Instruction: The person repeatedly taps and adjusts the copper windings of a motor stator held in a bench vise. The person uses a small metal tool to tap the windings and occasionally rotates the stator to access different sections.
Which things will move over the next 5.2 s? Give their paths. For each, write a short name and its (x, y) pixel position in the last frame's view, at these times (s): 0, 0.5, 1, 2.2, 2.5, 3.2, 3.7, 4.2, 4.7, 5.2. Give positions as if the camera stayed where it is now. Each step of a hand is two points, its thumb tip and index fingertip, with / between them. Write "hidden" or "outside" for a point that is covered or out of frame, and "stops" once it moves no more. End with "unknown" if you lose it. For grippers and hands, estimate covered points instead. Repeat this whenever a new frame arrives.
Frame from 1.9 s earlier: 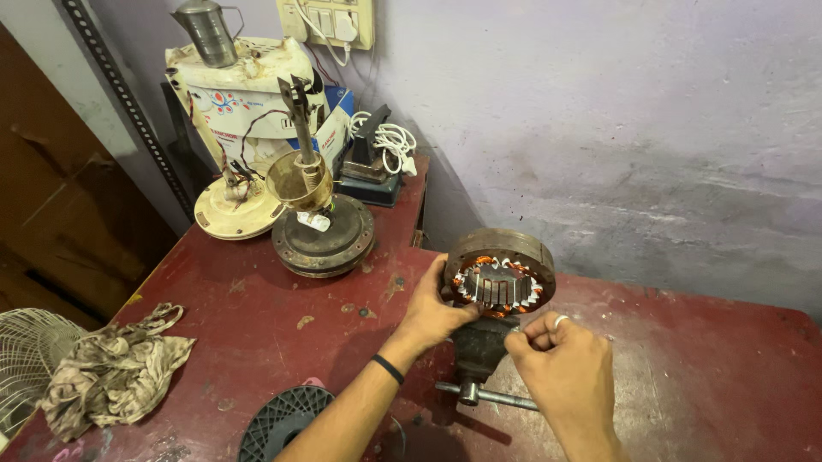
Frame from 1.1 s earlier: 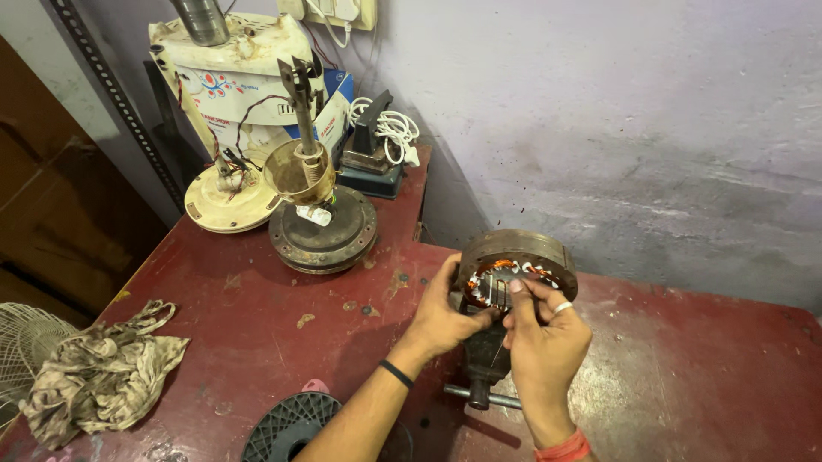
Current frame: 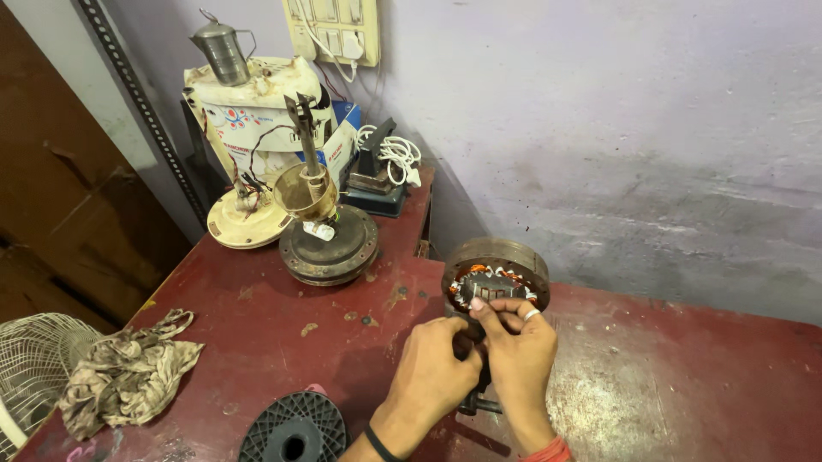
thin winding wire: (474, 311) (462, 315) (473, 310) (477, 306) (476, 306) (475, 310) (476, 302) (477, 315) (410, 429) (477, 314)
left hand: (477, 346)/(471, 338) (471, 315)/(470, 324) (479, 317)/(478, 326) (480, 334)/(480, 323) (478, 333)/(472, 328) (472, 324)/(459, 322) (475, 311)/(467, 320) (478, 320)/(476, 334) (411, 424)/(394, 437) (484, 360)/(481, 327)
right hand: (479, 304)/(487, 308) (594, 262)/(576, 271) (547, 221)/(494, 272) (562, 235)/(507, 270) (548, 240)/(503, 268) (564, 239)/(513, 274) (558, 241)/(513, 273) (550, 242)/(504, 269) (560, 244)/(504, 265) (563, 248)/(507, 271)

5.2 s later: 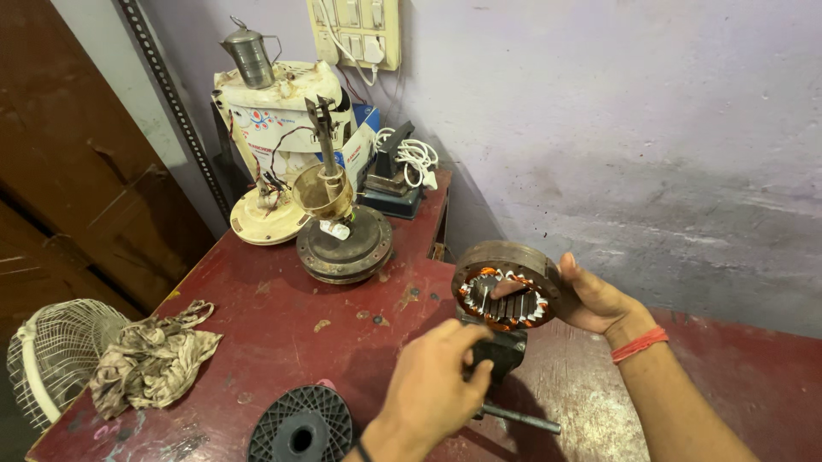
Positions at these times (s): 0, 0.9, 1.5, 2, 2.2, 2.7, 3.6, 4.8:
thin winding wire: (484, 321) (475, 365) (473, 339) (472, 361) (479, 368) (487, 380) (503, 375) (507, 322)
left hand: (488, 367)/(486, 334) (479, 407)/(461, 381) (466, 375)/(459, 364) (457, 347)/(478, 313) (460, 342)/(483, 319) (469, 341)/(471, 329) (481, 330)/(472, 262) (472, 319)/(467, 262)
right hand: (575, 258)/(519, 280) (500, 366)/(504, 359) (482, 330)/(492, 328) (472, 379)/(468, 383) (474, 389)/(475, 396) (486, 390)/(487, 398) (504, 384)/(500, 389) (510, 328)/(513, 337)

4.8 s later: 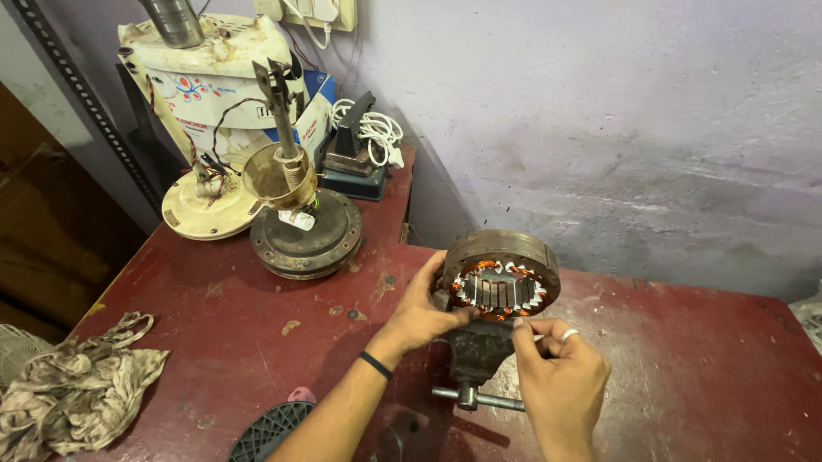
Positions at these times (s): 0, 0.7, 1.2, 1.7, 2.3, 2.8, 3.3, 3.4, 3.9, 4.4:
thin winding wire: (518, 316) (495, 303) (480, 302) (486, 302) (492, 316) (494, 314) (503, 334) (500, 327) (493, 318) (490, 319)
left hand: (477, 313)/(464, 252) (484, 319)/(464, 253) (487, 320)/(470, 261) (499, 324)/(473, 259) (504, 356)/(479, 353) (505, 332)/(485, 341) (513, 357)/(513, 374) (504, 344)/(500, 361) (517, 349)/(496, 356) (502, 333)/(498, 361)
right hand: (523, 323)/(524, 330) (500, 313)/(504, 300) (579, 218)/(536, 263) (564, 236)/(510, 260) (572, 239)/(515, 272) (568, 237)/(516, 266) (566, 238)/(514, 256) (565, 238)/(514, 255) (566, 242)/(517, 256) (570, 244)/(514, 257)

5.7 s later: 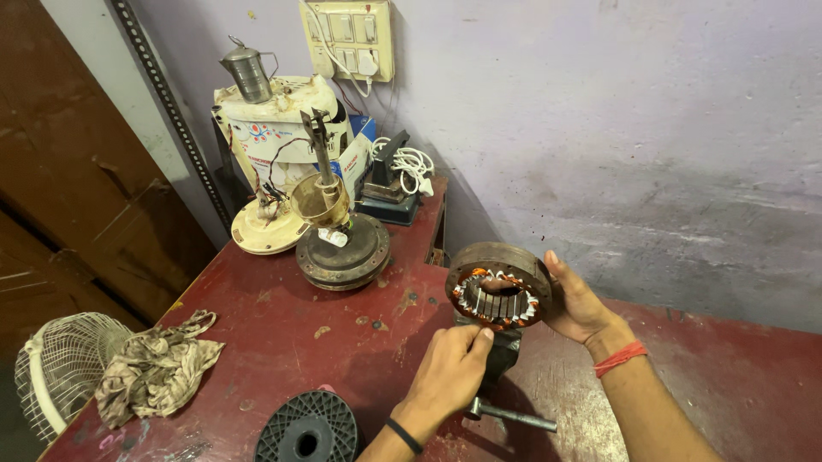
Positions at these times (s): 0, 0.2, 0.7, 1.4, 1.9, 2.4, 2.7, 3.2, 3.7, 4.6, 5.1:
left hand: (489, 328)/(472, 359) (476, 325)/(467, 353) (473, 336)/(463, 366) (475, 318)/(475, 360) (476, 313)/(477, 357) (478, 314)/(479, 361) (479, 317)/(478, 361) (478, 331)/(463, 304) (472, 337)/(471, 333) (467, 333)/(465, 327) (473, 327)/(470, 320)
right hand: (552, 253)/(508, 269) (551, 254)/(508, 268) (554, 253)/(505, 268) (515, 250)/(501, 262) (501, 275)/(492, 266) (510, 268)/(501, 264) (507, 267)/(498, 258) (501, 269)/(490, 258) (496, 285)/(484, 271) (494, 289)/(483, 276) (495, 284)/(485, 278)

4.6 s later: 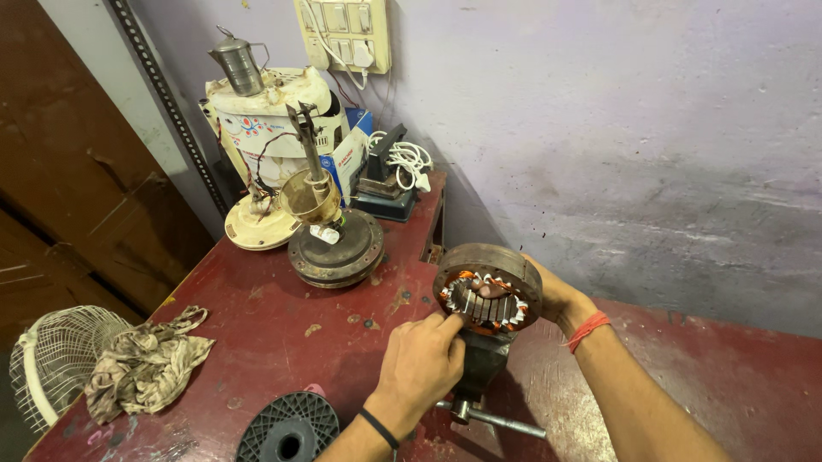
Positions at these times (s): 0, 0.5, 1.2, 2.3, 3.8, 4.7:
thin winding wire: (465, 308) (464, 306) hidden (417, 341) (450, 305) (451, 302)
left hand: (457, 336)/(456, 330) (464, 330)/(461, 323) (429, 307)/(439, 250) (442, 309)/(448, 264) (447, 313)/(448, 272) (447, 315)/(449, 270)
right hand: (488, 291)/(478, 276) (490, 285)/(480, 279) (542, 270)/(533, 263) (439, 335)/(448, 321) (447, 330)/(453, 321) (451, 333)/(452, 300)

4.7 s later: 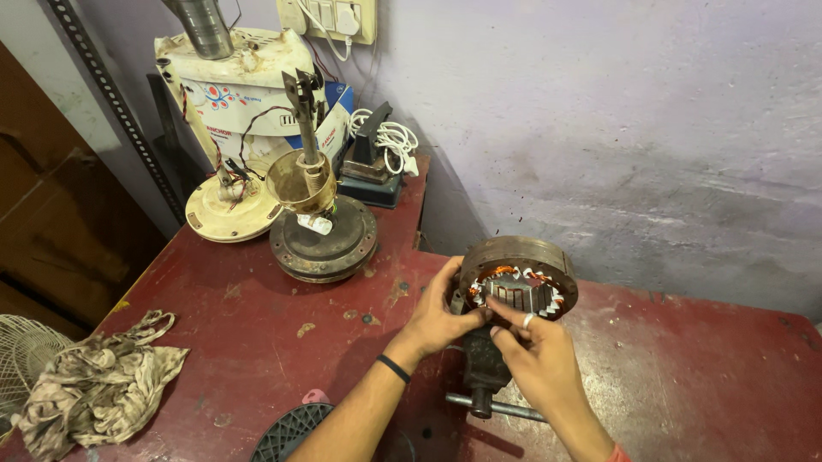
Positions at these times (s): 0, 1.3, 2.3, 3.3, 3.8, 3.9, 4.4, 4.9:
left hand: (489, 314)/(484, 265) (487, 309)/(480, 262) (491, 306)/(476, 250) (484, 307)/(479, 256) (484, 313)/(481, 259) (486, 317)/(486, 264) (488, 315)/(481, 264) (488, 312)/(488, 270)
right hand: (494, 332)/(489, 297) (575, 320)/(632, 297) (502, 316)/(513, 284) (498, 318)/(503, 292) (507, 324)/(510, 286) (510, 325)/(514, 287) (556, 336)/(601, 305) (508, 359)/(506, 313)

